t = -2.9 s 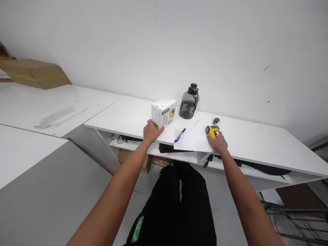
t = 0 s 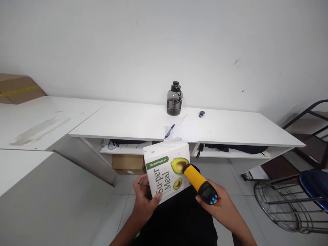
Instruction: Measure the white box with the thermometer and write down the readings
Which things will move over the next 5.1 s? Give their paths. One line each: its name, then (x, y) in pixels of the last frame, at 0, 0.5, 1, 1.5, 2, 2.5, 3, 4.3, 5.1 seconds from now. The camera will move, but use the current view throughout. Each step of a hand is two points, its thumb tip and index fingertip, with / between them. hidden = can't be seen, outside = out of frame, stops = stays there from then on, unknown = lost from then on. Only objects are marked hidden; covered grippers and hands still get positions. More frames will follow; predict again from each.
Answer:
white avocado-print box: (167, 171) (168, 172) (172, 171) (172, 172) (157, 157) (143, 143) (142, 112) (152, 108) (152, 108)
yellow infrared thermometer: (200, 184) (197, 187) (200, 191) (200, 190) (197, 179) (194, 171) (207, 126) (203, 125) (203, 125)
blue pen: (170, 131) (170, 131) (170, 131) (170, 131) (170, 131) (170, 131) (170, 131) (177, 123) (179, 120)
left hand: (159, 190)/(144, 177) (158, 197)/(145, 184) (162, 198)/(149, 187) (161, 198)/(149, 187) (149, 175)/(136, 172) (141, 161)/(127, 158) (140, 124)/(130, 122) (150, 121)/(141, 117) (149, 122)/(141, 118)
right hand: (196, 196)/(196, 189) (195, 199)/(191, 189) (197, 201)/(195, 191) (195, 200)/(193, 189) (192, 191)/(193, 174) (186, 188)/(187, 167) (205, 132)/(210, 127) (172, 127)/(172, 128) (173, 119)/(173, 126)

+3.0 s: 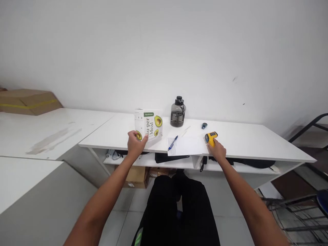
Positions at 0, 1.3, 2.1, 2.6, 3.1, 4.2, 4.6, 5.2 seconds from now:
white avocado-print box: (149, 125) (158, 121) stops
blue pen: (173, 143) (177, 133) (182, 131) stops
left hand: (146, 135)/(137, 134) (155, 132)/(146, 129) stops
right hand: (209, 144)/(214, 139) (176, 139)/(176, 140) (177, 131)/(177, 138) (177, 133)/(179, 138) stops

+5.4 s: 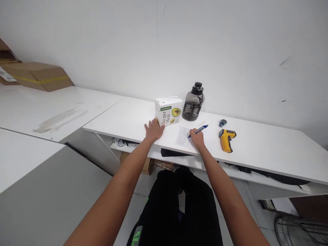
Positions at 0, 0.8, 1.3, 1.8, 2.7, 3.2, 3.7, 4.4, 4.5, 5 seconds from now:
white avocado-print box: (169, 111) (169, 111) (169, 111) (169, 111) (169, 111) (168, 113) (167, 113) (199, 116) (199, 117) (193, 144)
yellow infrared thermometer: (227, 139) (227, 139) (227, 139) (227, 139) (227, 139) (230, 135) (224, 136) (220, 138) (220, 138) (218, 166)
blue pen: (198, 131) (199, 131) (199, 131) (200, 131) (179, 130) stops
right hand: (191, 131)/(192, 135) (194, 125)/(191, 133) (193, 125)/(190, 133) (196, 123)/(190, 131) (188, 133)/(185, 127) (218, 133)/(218, 133) (219, 139)/(225, 140) (216, 152)/(216, 138) (217, 156)/(216, 137) (217, 178)/(211, 163)

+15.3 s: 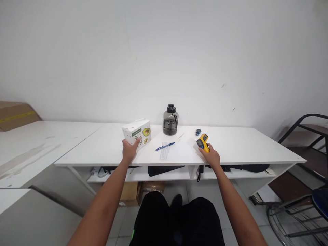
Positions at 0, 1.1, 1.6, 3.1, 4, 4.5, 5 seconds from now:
white avocado-print box: (137, 135) (137, 133) (162, 148) (141, 136) stops
yellow infrared thermometer: (203, 143) (210, 144) (189, 178) (193, 167) (176, 168) (178, 171) (196, 145)
left hand: (140, 139)/(130, 140) (140, 140)/(130, 140) (154, 147)/(152, 144) (141, 142)/(129, 139) (139, 143)/(131, 143) stops
right hand: (200, 148)/(206, 144) (206, 148)/(208, 147) (193, 203)/(183, 174) (179, 179)/(187, 169) (166, 178)/(168, 173) (167, 180)/(170, 180) (193, 152)/(197, 145)

